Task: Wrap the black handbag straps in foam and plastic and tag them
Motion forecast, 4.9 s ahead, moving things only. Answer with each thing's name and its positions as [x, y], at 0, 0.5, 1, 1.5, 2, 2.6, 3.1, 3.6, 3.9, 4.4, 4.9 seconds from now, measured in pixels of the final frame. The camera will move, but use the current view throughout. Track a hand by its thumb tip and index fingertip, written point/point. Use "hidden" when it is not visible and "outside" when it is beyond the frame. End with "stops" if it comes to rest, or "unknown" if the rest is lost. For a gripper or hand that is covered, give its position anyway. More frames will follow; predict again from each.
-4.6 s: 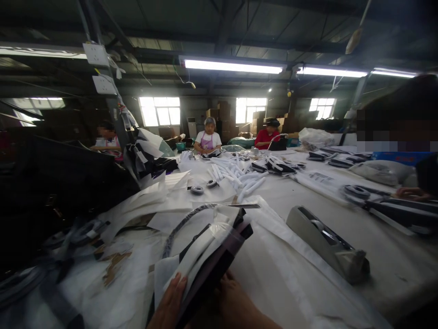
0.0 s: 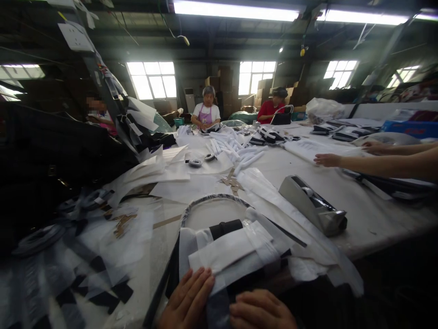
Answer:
bundle of black handbag straps wrapped in white foam and plastic: [229, 250] [229, 243] [228, 243] [223, 238] [224, 237] [226, 236] stops
left hand: [202, 300]/[212, 281] [206, 282]/[211, 261] [201, 278]/[208, 259] [201, 276]/[212, 260] [213, 287]/[211, 258] [203, 274]/[211, 263] [203, 285]/[214, 271] [202, 279]/[213, 269] [202, 280]/[211, 266] [203, 279]/[213, 270] [204, 282]/[214, 275]
right hand: [240, 322]/[229, 313] [211, 318]/[207, 318] unknown

